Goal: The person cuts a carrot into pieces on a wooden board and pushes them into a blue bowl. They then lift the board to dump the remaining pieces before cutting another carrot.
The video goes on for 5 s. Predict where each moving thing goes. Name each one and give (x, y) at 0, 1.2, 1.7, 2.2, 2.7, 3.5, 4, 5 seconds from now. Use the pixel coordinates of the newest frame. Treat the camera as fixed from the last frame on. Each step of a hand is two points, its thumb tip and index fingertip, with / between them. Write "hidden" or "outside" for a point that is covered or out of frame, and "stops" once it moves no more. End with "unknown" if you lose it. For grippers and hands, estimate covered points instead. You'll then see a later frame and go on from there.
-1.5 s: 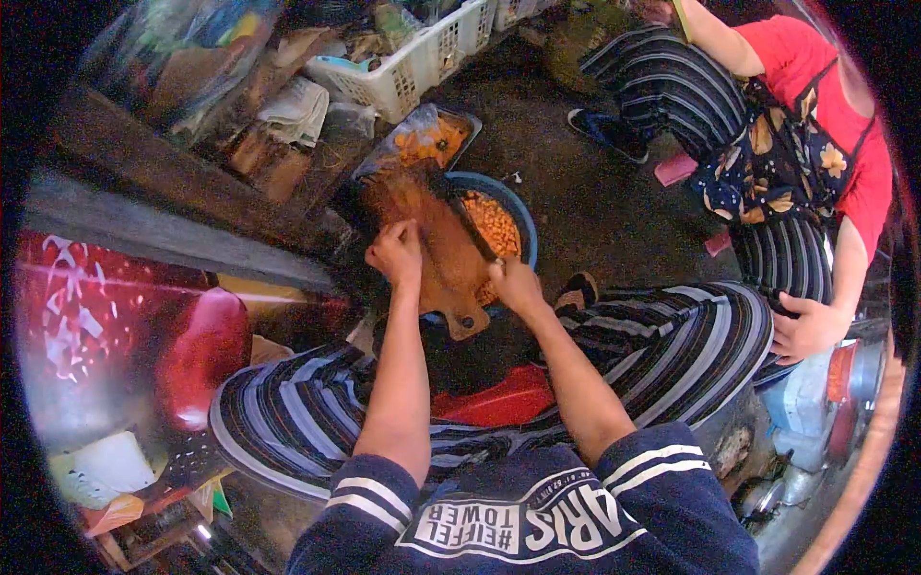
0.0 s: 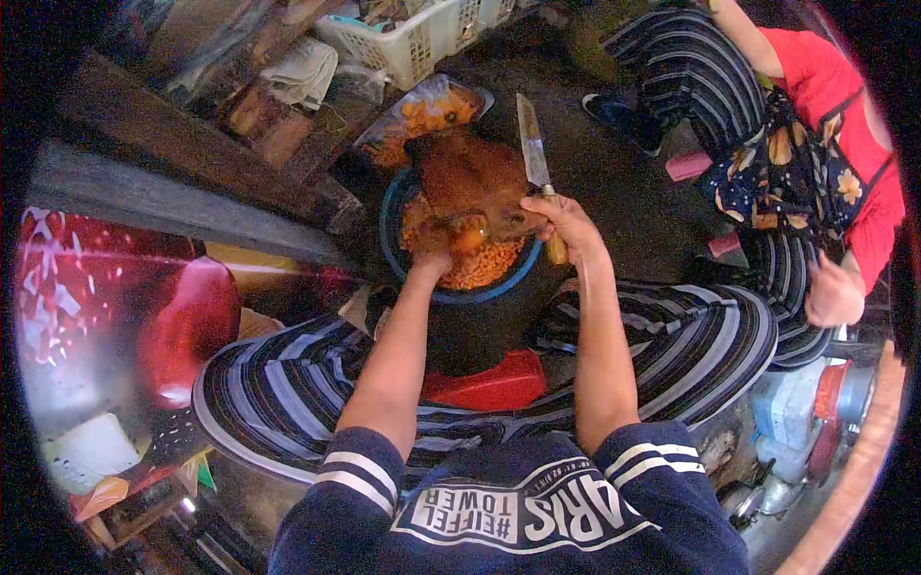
wooden cutting board: (472, 178) (487, 178) (458, 213) (438, 216) stops
kitchen knife: (540, 172) (549, 185) (498, 227) (468, 256) (452, 226) (441, 213) (453, 205) (470, 140)
carrot with greenish end: (468, 236) (423, 236) (415, 183) (402, 229) (396, 233) (395, 230) (402, 229) (418, 197)
left hand: (456, 240)/(446, 212) (437, 229)/(441, 230) (426, 207)/(411, 178) (417, 236)/(410, 212) (429, 212)/(411, 209) (430, 206)/(410, 206) (428, 217)/(410, 207) (415, 208)/(395, 207)
right hand: (525, 202)/(535, 208) (542, 217)/(549, 220) (494, 262)/(502, 255) (470, 288)/(485, 283) (465, 256)/(479, 250) (454, 237)/(462, 233) (455, 233)/(464, 222) (467, 160)/(475, 167)

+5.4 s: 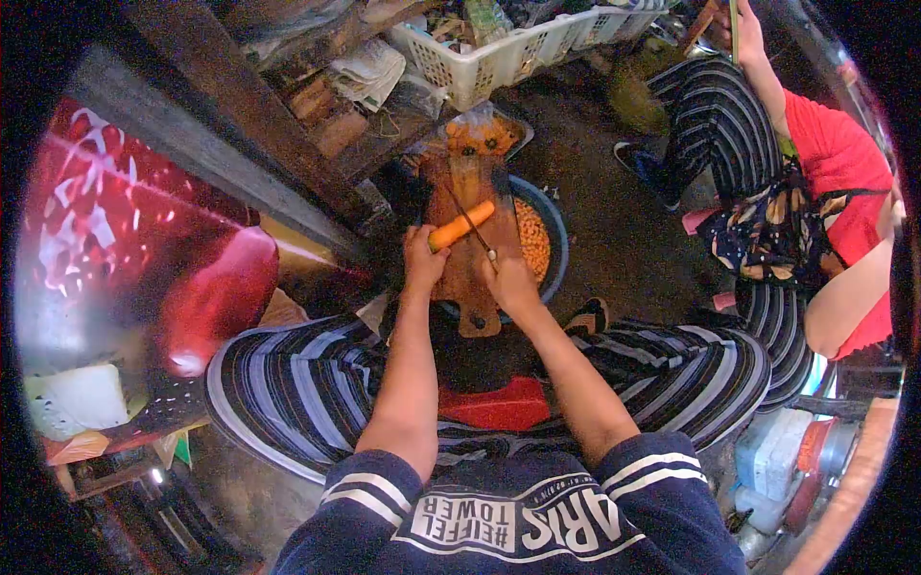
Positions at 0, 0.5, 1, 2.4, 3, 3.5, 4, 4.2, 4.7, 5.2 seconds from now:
kitchen knife: (473, 230) (473, 240) (471, 241) (477, 238) (484, 236) (484, 247) (479, 245) (478, 243) (473, 248) (479, 241)
left hand: (447, 248)/(436, 231) (448, 255)/(440, 240) (451, 255)/(443, 241) (464, 249)/(451, 227) (473, 249)/(460, 226) (468, 231)/(460, 230) (465, 231)/(460, 235) stops
right hand: (486, 263)/(496, 256) (484, 266)/(495, 270) (480, 261)/(490, 268) (486, 267)/(497, 269) (496, 266)/(507, 270) (492, 282)/(505, 285) (488, 282)/(496, 290) (485, 277)/(492, 285) (476, 273)/(485, 275) (490, 275)/(499, 283)

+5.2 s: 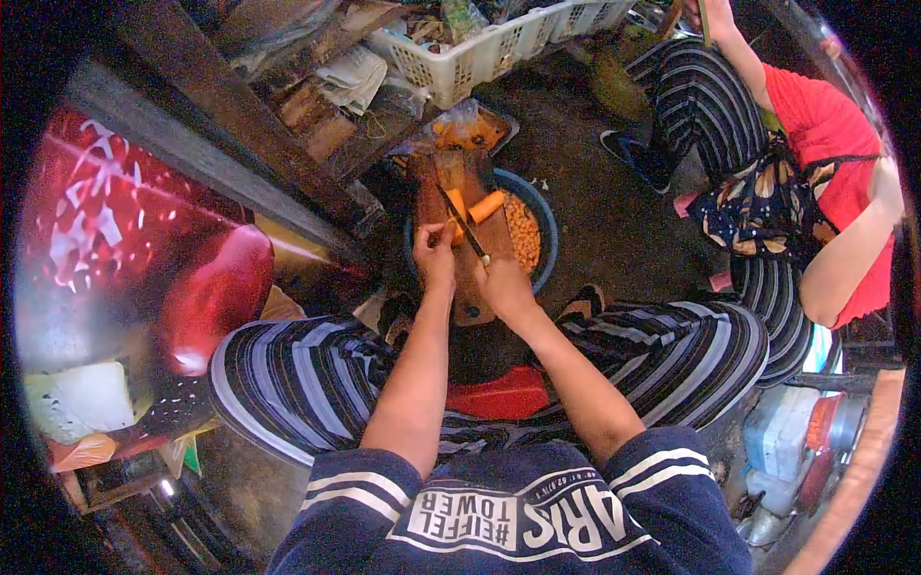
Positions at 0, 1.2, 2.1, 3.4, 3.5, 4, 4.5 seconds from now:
kitchen knife: (466, 231) (462, 237) (465, 227) (459, 249) (460, 250) (483, 209) (528, 196)
carrot with greenish end: (455, 231) (453, 234) (455, 230) (451, 230) (450, 230) (438, 242) (456, 235)
left hand: (451, 224)/(445, 231) (450, 226)/(444, 231) (446, 227)/(443, 229) (462, 238)/(450, 218) (463, 239)/(451, 221) (447, 232)/(426, 233) (475, 230)/(466, 223)
right hand: (478, 263)/(489, 271) (470, 266)/(480, 270) (474, 257)/(483, 267) (462, 269)/(468, 274) (466, 272)/(472, 277) (486, 246)/(492, 253) (529, 222)/(531, 227)

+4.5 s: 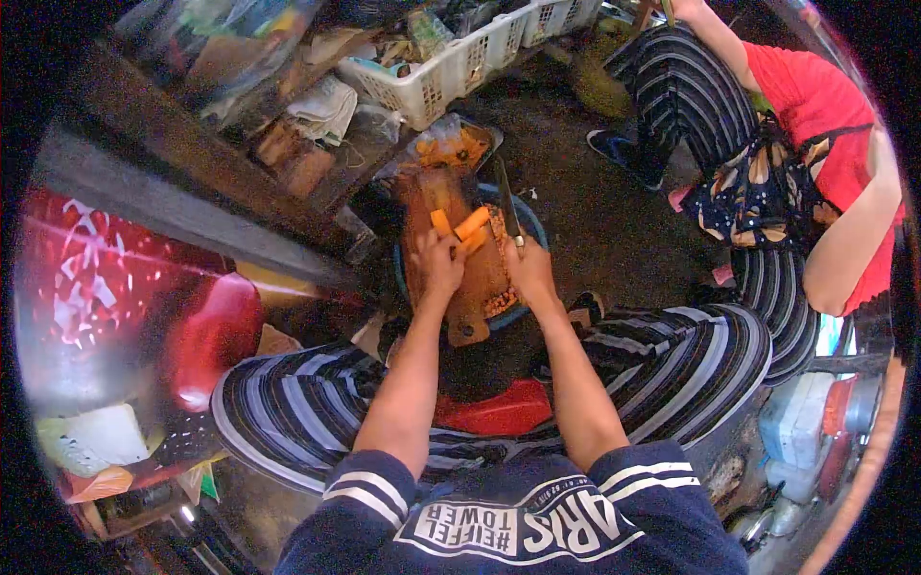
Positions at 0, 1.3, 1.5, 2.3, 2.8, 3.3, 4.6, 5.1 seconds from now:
kitchen knife: (509, 211) (504, 216) (504, 217) (465, 280) (464, 285) (459, 281) (457, 289) (453, 286)
lengthwise carrot slices: (442, 224) (433, 207) (425, 209) stops
left hand: (462, 250)/(452, 244) (434, 219)/(420, 202) (425, 222)/(412, 206) (448, 288)/(440, 260) (450, 287)/(443, 259) (447, 286)/(441, 258) stops
right hand: (512, 238)/(516, 243) (506, 243)/(514, 247) (504, 246)/(511, 250) (478, 307)/(493, 305) (473, 307)/(490, 308) (470, 306)/(481, 311) (463, 310)/(473, 316) (464, 314)/(472, 279)

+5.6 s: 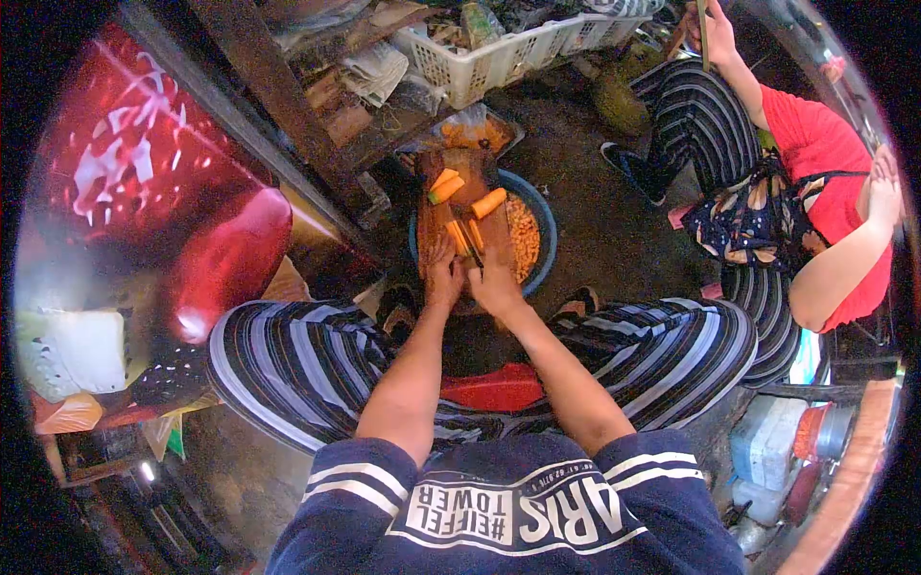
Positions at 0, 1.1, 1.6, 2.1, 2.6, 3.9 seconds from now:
kitchen knife: (471, 247) (460, 251) (484, 229) (507, 172) (501, 156) (500, 236)
carrot with greenish end: (458, 239) (460, 237) (461, 236) (462, 230) (456, 227) (477, 238)
narrow carrot half: (489, 203) (489, 203) (489, 203) (487, 194) (486, 173) (486, 177)
left hand: (454, 259)/(452, 237) (452, 258)/(451, 238) (468, 248)/(454, 232) (476, 239)/(449, 225) (472, 244)/(451, 224) (470, 251)/(465, 224)
right hand: (474, 267)/(485, 247) (467, 275)/(477, 281) (482, 248)/(493, 252) (482, 193)/(496, 203) (481, 183)/(498, 174) (511, 266)/(521, 271)

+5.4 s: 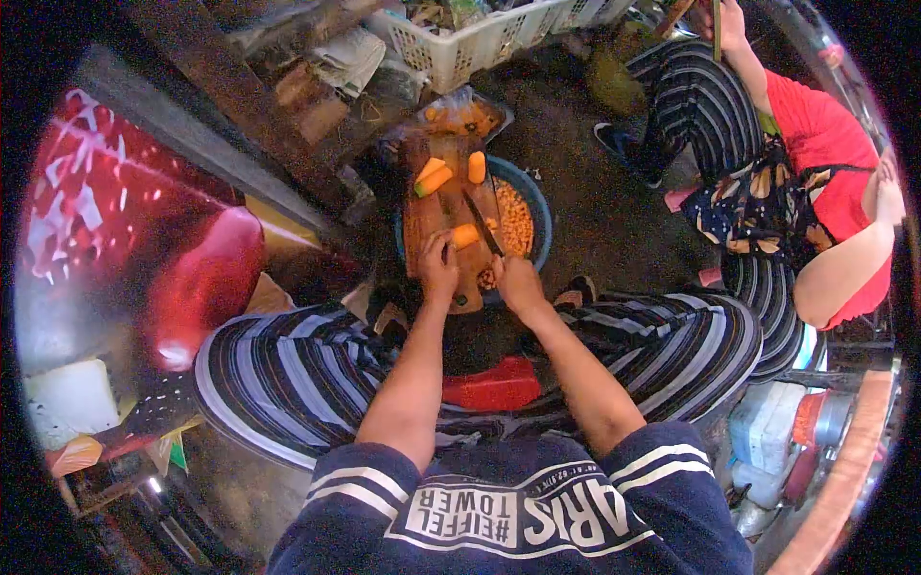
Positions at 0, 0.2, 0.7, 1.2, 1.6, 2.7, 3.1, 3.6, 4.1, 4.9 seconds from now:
kitchen knife: (484, 230) (475, 234) (474, 236) (470, 237) (470, 236) (462, 239) (463, 235) (461, 235) (452, 239) (454, 244)
carrot with greenish end: (463, 236) (461, 237) (459, 238) (457, 238) (455, 239) (451, 242) (449, 243) (447, 243) (441, 249) (440, 250)
right hand: (498, 257)/(504, 268) (487, 266)/(498, 273) (483, 265)/(493, 279) (480, 267)/(490, 270) (485, 266)/(496, 257) (478, 269)/(486, 276) (478, 261)/(487, 266) (473, 264)/(483, 270) (465, 274)/(477, 280) (464, 270)/(475, 277)

